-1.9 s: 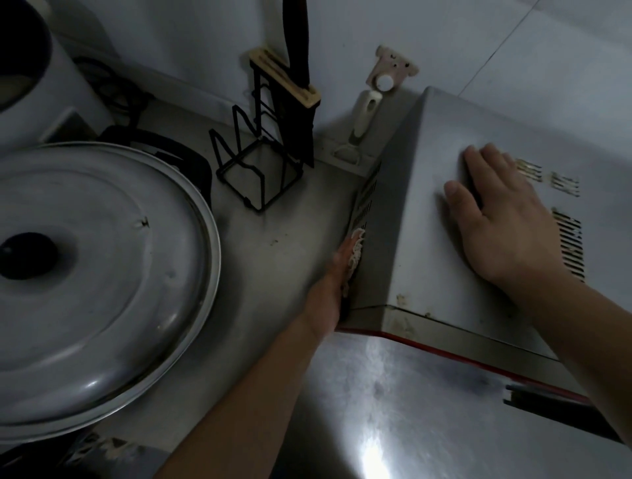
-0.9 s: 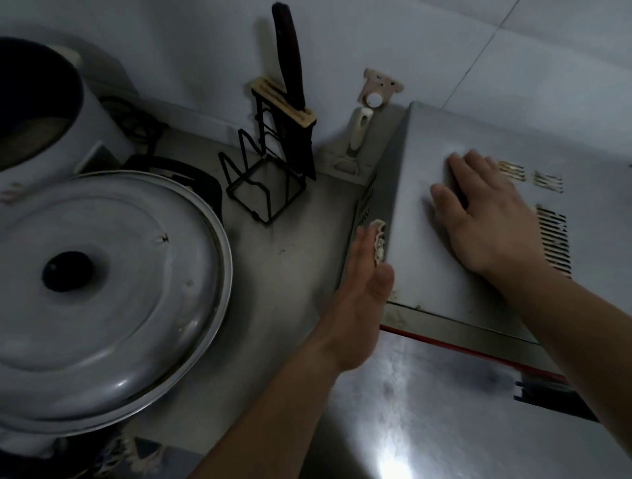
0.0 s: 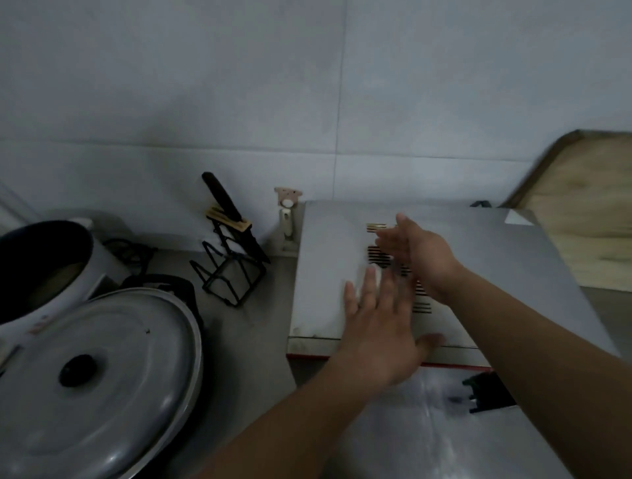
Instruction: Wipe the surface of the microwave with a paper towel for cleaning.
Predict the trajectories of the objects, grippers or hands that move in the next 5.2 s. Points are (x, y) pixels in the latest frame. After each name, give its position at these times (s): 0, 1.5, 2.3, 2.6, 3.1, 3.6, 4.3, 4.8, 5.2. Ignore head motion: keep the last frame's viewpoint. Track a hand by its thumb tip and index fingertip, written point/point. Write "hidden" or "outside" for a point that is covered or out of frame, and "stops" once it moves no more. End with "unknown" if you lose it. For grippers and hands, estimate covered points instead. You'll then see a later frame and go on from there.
white paper towel: hidden (462, 324) (608, 437) (604, 418) (598, 392) (573, 383) (553, 390) (542, 394) (538, 397)
left hand: (438, 329)/(407, 271) (372, 283)/(370, 242) (458, 322)/(455, 277) (530, 341)/(536, 300) (537, 342)/(542, 298) stops
right hand: (395, 217)/(376, 237) (434, 335)/(443, 308) (620, 435)/(572, 417) (611, 394)/(576, 374) (615, 379)/(623, 386) (609, 392)/(606, 380) outside/(579, 354) (610, 399)/(546, 362) outside/(558, 359)

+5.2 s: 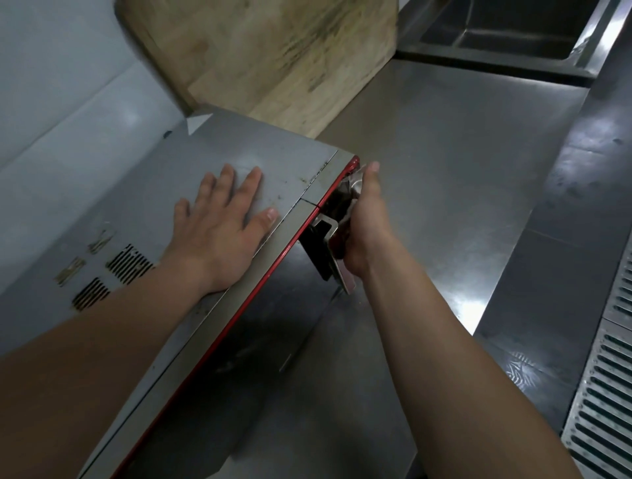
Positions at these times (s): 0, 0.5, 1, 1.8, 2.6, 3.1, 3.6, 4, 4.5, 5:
white paper towel: (356, 232) (359, 237) (362, 242) (279, 280) (294, 283) (309, 270) (302, 266) (330, 300) (234, 352) (309, 331)
right hand: (366, 159)/(341, 189) (372, 214)/(358, 219) (357, 246)/(354, 242) (244, 298)/(305, 261) (278, 298)/(314, 266) (301, 274)/(324, 255) (294, 278)/(322, 248) (327, 301)/(336, 288) (214, 376)/(254, 332) (300, 332)/(316, 320)

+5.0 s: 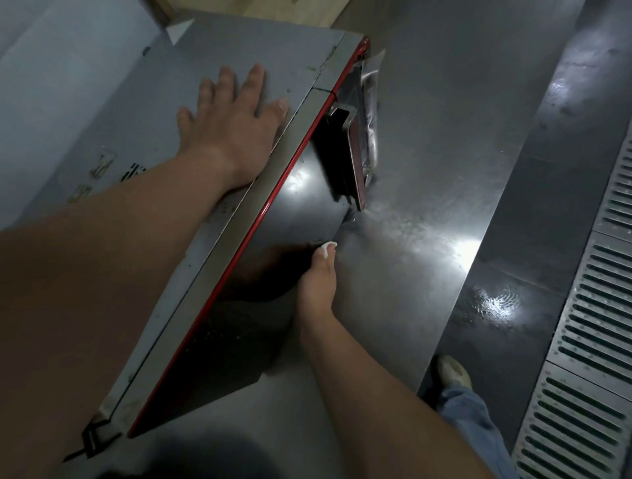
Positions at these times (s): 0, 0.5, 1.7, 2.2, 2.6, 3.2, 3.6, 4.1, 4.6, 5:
white paper towel: (327, 248) (244, 306) (320, 255) (286, 324) (240, 307) (279, 284) (166, 408) (194, 361) hidden hidden
left hand: (278, 108)/(258, 73) (233, 232)/(233, 173) (199, 242)/(180, 192) (199, 242)/(180, 192) (198, 243)/(179, 193) (167, 274)/(175, 217) (169, 273)/(173, 216) (173, 267)/(175, 215) (171, 265)/(174, 214) (167, 270)/(174, 215)
right hand: (320, 248)/(332, 239) (222, 328)/(259, 287) (317, 251)/(328, 243) (284, 325)/(294, 309) (231, 326)/(262, 285) (267, 292)/(294, 273) (117, 450)/(199, 370) (147, 385)/(228, 326) (235, 362)/(261, 345) (265, 344)/(278, 341)

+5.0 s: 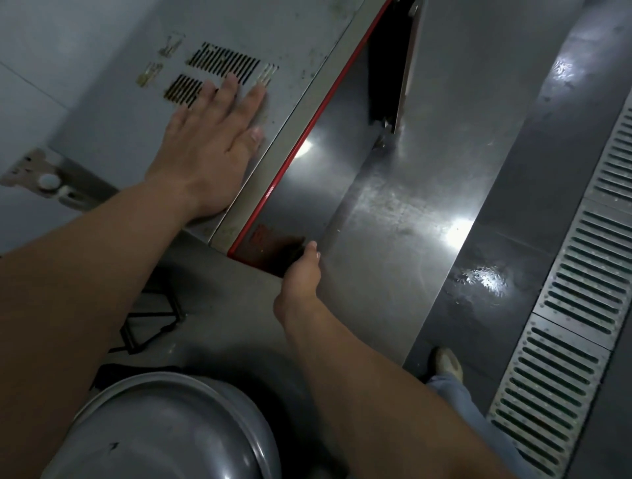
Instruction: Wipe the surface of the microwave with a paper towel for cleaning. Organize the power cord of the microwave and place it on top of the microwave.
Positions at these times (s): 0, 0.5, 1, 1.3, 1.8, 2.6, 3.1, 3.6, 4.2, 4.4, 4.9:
white paper towel: hidden hidden (356, 179) (311, 267) (497, 312) outside outside outside outside outside outside
left hand: (251, 127)/(254, 83) (252, 128)/(254, 84) (252, 127)/(254, 83) (252, 128)/(254, 83) (256, 126)/(257, 81) (630, 159)/(587, 135) outside outside outside outside outside
right hand: (308, 241)/(313, 249) (295, 212)/(291, 207) (354, 175)/(343, 182) (318, 247)/(312, 256) (492, 286)/(491, 299) outside outside outside outside outside outside

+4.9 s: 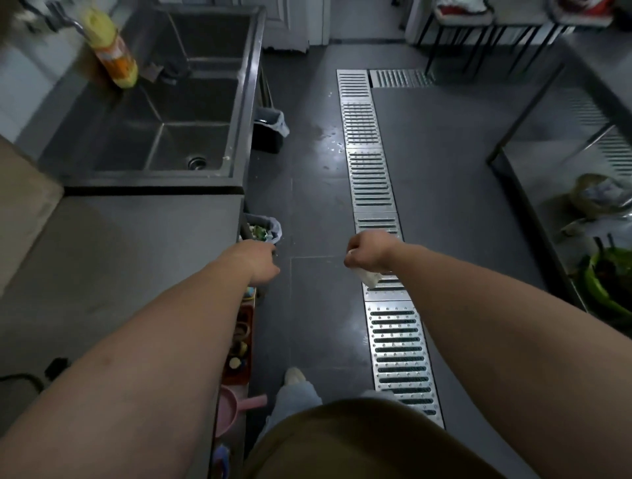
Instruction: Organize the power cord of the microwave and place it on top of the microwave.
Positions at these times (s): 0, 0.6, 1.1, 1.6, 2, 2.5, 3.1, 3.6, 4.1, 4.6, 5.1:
white paper towel: (369, 278) (364, 243) (365, 184) (357, 144) (342, 107) (320, 75) (276, 58) (234, 46) (237, 62) stops
left hand: (275, 268)/(271, 253) (288, 210)/(286, 203) (335, 138)/(330, 132) (323, 99)/(316, 95) (301, 57)/(296, 57) (292, 26)/(285, 27) (255, 10)/(246, 16) (209, 16)/(196, 22) (216, 10)/(207, 21) (228, 13)/(217, 22) (260, 38)/(249, 48)
right hand: (345, 261)/(349, 257) (346, 209)/(352, 212) (363, 136)/(365, 142) (354, 92)/(356, 98) (331, 52)/(333, 58) (314, 22)/(315, 28) (266, 7)/(267, 9) outside (217, 1)/(217, 8) (230, 9)/(229, 15) (262, 21)/(264, 18)

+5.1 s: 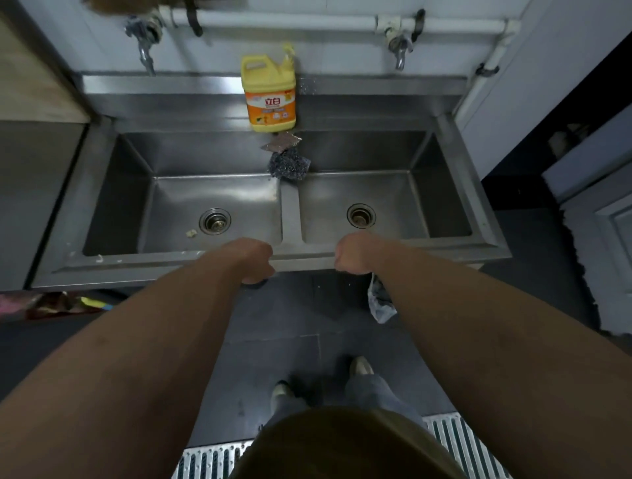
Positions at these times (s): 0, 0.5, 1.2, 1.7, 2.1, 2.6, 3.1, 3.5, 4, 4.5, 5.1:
left hand: (272, 269)/(266, 254) (304, 281)/(294, 268) (274, 341)/(258, 325) outside outside outside outside outside outside outside outside
right hand: (339, 263)/(348, 266) (376, 272)/(383, 275) (336, 299)/(341, 289) (66, 469)/(80, 459) outside outside outside outside outside outside outside

